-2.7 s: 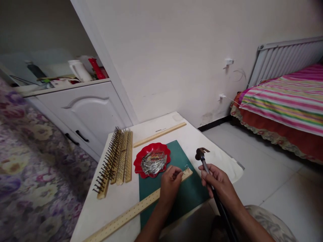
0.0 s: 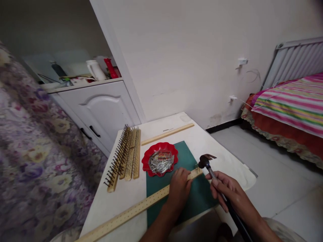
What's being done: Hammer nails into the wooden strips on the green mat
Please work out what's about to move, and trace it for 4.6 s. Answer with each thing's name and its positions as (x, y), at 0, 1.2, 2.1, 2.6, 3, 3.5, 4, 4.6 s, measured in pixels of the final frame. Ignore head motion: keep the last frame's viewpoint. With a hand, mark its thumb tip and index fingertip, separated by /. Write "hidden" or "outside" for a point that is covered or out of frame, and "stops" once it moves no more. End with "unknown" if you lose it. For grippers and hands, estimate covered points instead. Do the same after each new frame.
claw hammer with black handle: (218, 186) (209, 185) (206, 181) (213, 180) (217, 182) (210, 185) (208, 188) (212, 181)
steel nail: hidden hidden (190, 179) (187, 170) (192, 169) (193, 168) hidden hidden
left hand: (190, 181)/(193, 176) (163, 163)/(162, 163) (189, 180)/(190, 177) (188, 169)/(189, 170) (191, 169)/(193, 171) (192, 169)/(194, 171) (191, 170)/(192, 174) (181, 172)/(184, 172)
right hand: (213, 178)/(207, 178) (203, 175)/(198, 176) (196, 170)/(197, 170) (205, 168)/(204, 172) (209, 168)/(208, 171) (204, 174)/(199, 176) (200, 176)/(196, 180) (207, 172)/(201, 172)

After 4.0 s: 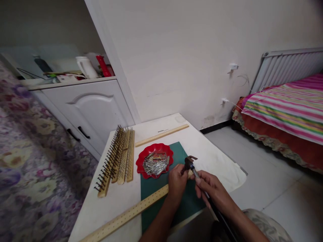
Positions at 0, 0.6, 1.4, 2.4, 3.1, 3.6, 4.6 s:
claw hammer with black handle: (203, 188) (207, 181) (206, 184) (205, 185) (210, 182) (209, 182) (206, 189)
steel nail: hidden hidden hidden (190, 182) (186, 173) (189, 172) hidden
left hand: (186, 171)/(187, 175) (176, 173)/(179, 174) (162, 168)/(162, 170) (185, 183)/(185, 188) (185, 174)/(185, 175) (188, 173)/(190, 176) (188, 174)/(189, 177)
right hand: (196, 177)/(192, 180) (203, 172)/(197, 173) (200, 175)/(195, 176) (195, 174)/(195, 174) (202, 169)/(200, 172) (202, 170)/(199, 171) (200, 181)/(196, 185)

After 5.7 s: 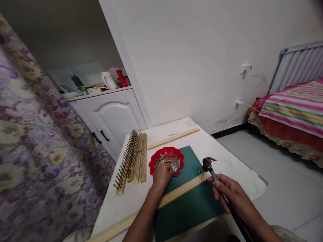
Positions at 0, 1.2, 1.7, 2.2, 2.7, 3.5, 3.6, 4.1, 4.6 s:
claw hammer with black handle: (220, 188) (219, 188) (219, 188) (221, 186) (221, 189) (213, 193) (214, 192) (219, 188) (221, 187)
steel nail: hidden (203, 185) (205, 184) (197, 174) (198, 174) hidden hidden hidden hidden
left hand: (172, 172)/(172, 173) (201, 189)/(200, 188) (200, 182)/(201, 181) (196, 174)/(198, 177) (196, 173)/(198, 176) (195, 175)/(197, 178) (195, 175)/(198, 178) (194, 184)/(195, 178) (192, 185)/(194, 179)
right hand: (214, 179)/(210, 182) (210, 180)/(209, 179) (209, 180)/(208, 180) (212, 178)/(211, 179) (211, 180)/(209, 180) (205, 185)/(204, 187) (205, 185)/(203, 186) (211, 181)/(208, 181) (214, 179)/(210, 179)

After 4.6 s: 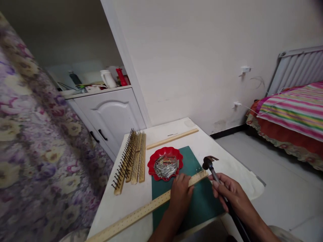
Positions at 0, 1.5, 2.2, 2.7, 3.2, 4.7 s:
claw hammer with black handle: (220, 188) (213, 189) (213, 188) (226, 186) (222, 188) (213, 190)
steel nail: hidden (200, 189) (192, 180) (196, 173) (197, 173) hidden
left hand: (191, 186)/(193, 179) (194, 193)/(197, 196) (191, 180)/(191, 180) (196, 174)/(198, 177) (197, 175)/(199, 177) (174, 167)/(174, 168)
right hand: (213, 180)/(209, 180) (204, 182)/(203, 181) (205, 180)/(203, 179) (218, 177)/(216, 177) (214, 179)/(211, 178) (207, 186)/(206, 187)

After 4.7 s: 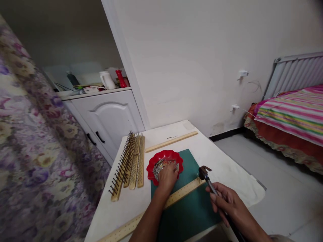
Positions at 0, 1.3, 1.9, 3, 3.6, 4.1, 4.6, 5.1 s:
claw hammer with black handle: (217, 196) (215, 195) (218, 194) (221, 194) (211, 195) (208, 197) (219, 190) (221, 191)
steel nail: hidden (183, 170) (204, 192) (194, 177) (194, 178) hidden hidden hidden
left hand: (175, 171)/(175, 172) (182, 178)/(184, 180) (203, 193)/(202, 196) (193, 178)/(195, 180) (192, 178)/(193, 182) (192, 179)/(194, 181) (175, 173)/(176, 175) (170, 172)/(170, 174)
right hand: (210, 192)/(208, 192) (206, 189)/(206, 188) (209, 188)/(206, 184) (212, 186)/(210, 183) (201, 188)/(200, 187) (200, 190)/(199, 189) (211, 183)/(209, 182) (213, 182)/(211, 182)

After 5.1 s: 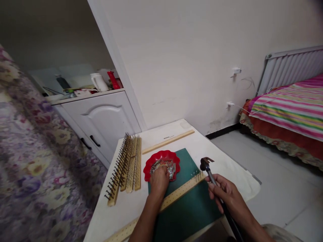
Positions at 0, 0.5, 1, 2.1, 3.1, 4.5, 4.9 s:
steel nail: hidden hidden (168, 169) (196, 184) (194, 178) hidden hidden
left hand: (167, 173)/(167, 175) (165, 173)/(166, 174) (171, 171)/(170, 173) (195, 187)/(197, 189) (193, 180)/(195, 182) (169, 176)/(171, 177) (163, 174)/(166, 175)
right hand: (209, 181)/(207, 181) (205, 182)/(203, 182) (203, 183)/(203, 183) (205, 185)/(204, 182) (208, 186)/(205, 182) (207, 188)/(204, 187) (210, 184)/(208, 184)

